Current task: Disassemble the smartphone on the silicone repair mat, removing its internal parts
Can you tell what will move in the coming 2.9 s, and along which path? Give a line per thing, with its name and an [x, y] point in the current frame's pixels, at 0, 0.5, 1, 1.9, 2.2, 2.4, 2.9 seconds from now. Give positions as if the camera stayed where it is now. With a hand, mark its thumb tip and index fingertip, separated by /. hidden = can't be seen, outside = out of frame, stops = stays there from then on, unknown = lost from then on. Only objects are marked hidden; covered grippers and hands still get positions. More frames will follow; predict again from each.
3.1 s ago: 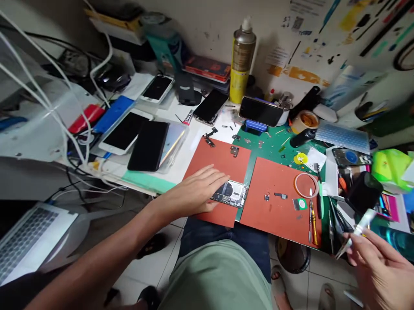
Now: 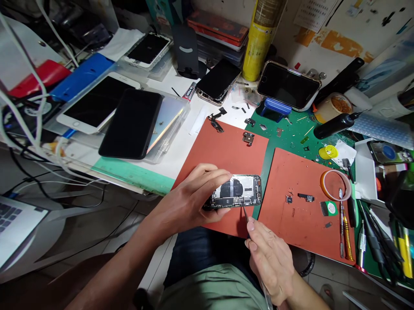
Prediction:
metal tweezers: [256, 251] [267, 259] [263, 252] [266, 255] [263, 250] stops
right hand: [253, 253]/[247, 250] [262, 244]/[254, 243] [262, 248]/[250, 242] [263, 241]/[253, 239] [264, 243]/[251, 242] [264, 245]/[251, 242] [260, 243]/[248, 239]

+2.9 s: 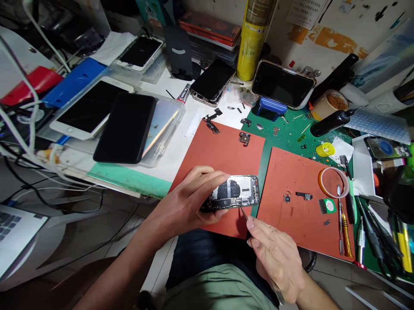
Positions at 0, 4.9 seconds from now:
left hand: [221, 201]/[233, 179] [213, 208]/[223, 171]
right hand: [259, 243]/[246, 240] [327, 246]/[336, 232]

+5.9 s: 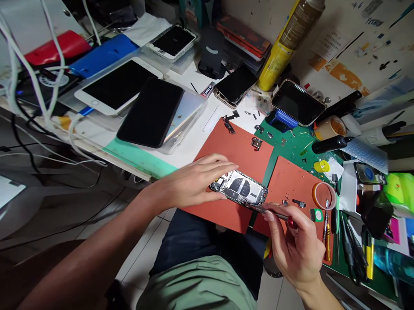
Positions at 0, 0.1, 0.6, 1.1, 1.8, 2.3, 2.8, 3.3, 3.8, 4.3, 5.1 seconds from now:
opened smartphone chassis: [239, 188] [239, 188] [239, 188] [238, 187] [239, 187] [239, 187] [246, 190] [239, 179] stops
silver precision screwdriver with red cap: [268, 213] [268, 213] [267, 214] [259, 207] [259, 207] [265, 209] [295, 215] [306, 224] [323, 247] [333, 252] [320, 249]
left hand: [226, 193]/[241, 168] [226, 193]/[241, 168] [226, 193]/[241, 168] [227, 194]/[240, 168] [227, 194]/[240, 167] [226, 194]/[242, 167] [238, 195]/[246, 186] [278, 210]/[272, 215] [293, 187]/[285, 190] [293, 185]/[288, 187] [277, 167]/[274, 170]
right hand: [270, 216]/[276, 204] [269, 216]/[275, 205] [266, 213]/[267, 207] [262, 211]/[256, 208] [262, 214]/[259, 210] [265, 212]/[266, 210] [296, 212]/[307, 215] [314, 222]/[319, 226] [332, 246]/[337, 252] [342, 252]/[348, 258] [328, 252]/[331, 253]

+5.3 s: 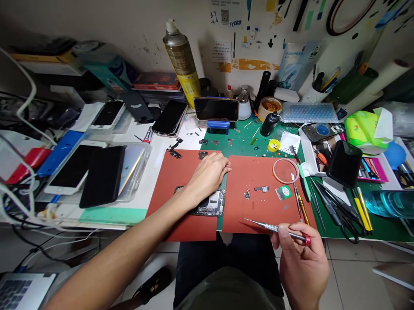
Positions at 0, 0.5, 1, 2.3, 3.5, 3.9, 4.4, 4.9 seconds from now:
opened smartphone chassis: [204, 203] [204, 203] [204, 203] [198, 201] [197, 202] [193, 203] [195, 202] [197, 202]
silver precision screwdriver with red cap: [278, 229] [280, 233] [279, 228] [184, 235] [185, 236] [160, 244] [216, 252] [219, 226]
left hand: [230, 166]/[227, 172] [248, 177]/[244, 183] [242, 173]/[245, 174] [177, 224]/[189, 216] [180, 227]/[190, 217] [165, 235]/[176, 226] unknown
right hand: [282, 228]/[292, 229] [285, 234]/[294, 234] [285, 231]/[294, 234] [216, 209]/[213, 213] [213, 211]/[212, 192] [212, 224]/[202, 203] [219, 258]/[221, 254] [220, 230]/[217, 221]

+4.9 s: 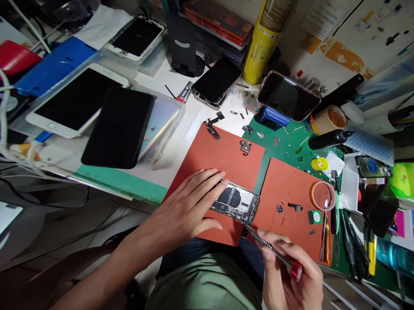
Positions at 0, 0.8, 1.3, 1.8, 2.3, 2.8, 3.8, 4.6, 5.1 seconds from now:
silver precision screwdriver with red cap: [272, 248] [250, 245] [248, 244] [246, 242] [244, 241] [249, 239] [292, 231] [322, 253] [321, 252]
left hand: [220, 215]/[227, 184] [219, 212]/[226, 185] [217, 211]/[226, 186] [217, 210]/[225, 187] [218, 212]/[226, 186] [219, 212]/[227, 185] [269, 222]/[267, 227] [282, 192]/[276, 197] [280, 189]/[277, 195]
right hand: [266, 250]/[279, 247] [248, 237]/[245, 231] unknown

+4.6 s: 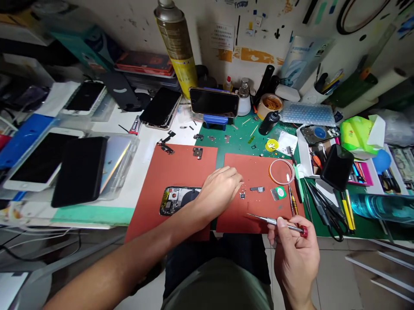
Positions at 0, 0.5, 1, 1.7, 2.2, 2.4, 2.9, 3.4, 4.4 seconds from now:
silver precision screwdriver with red cap: [277, 223] [278, 223] [276, 224] [248, 234] [147, 242] [166, 238] [168, 240] stops
left hand: [240, 181]/[239, 187] [237, 180]/[241, 186] [234, 188]/[241, 188] [222, 243]/[231, 221] [156, 232]/[163, 231] [162, 227]/[172, 218] [160, 230]/[175, 217] stops
right hand: [281, 221]/[291, 221] [283, 220]/[291, 222] [281, 221]/[289, 224] [256, 234]/[260, 238] [211, 216]/[210, 213] [208, 211]/[203, 211] [211, 209]/[207, 213] [212, 206]/[207, 214] [215, 206]/[208, 213]

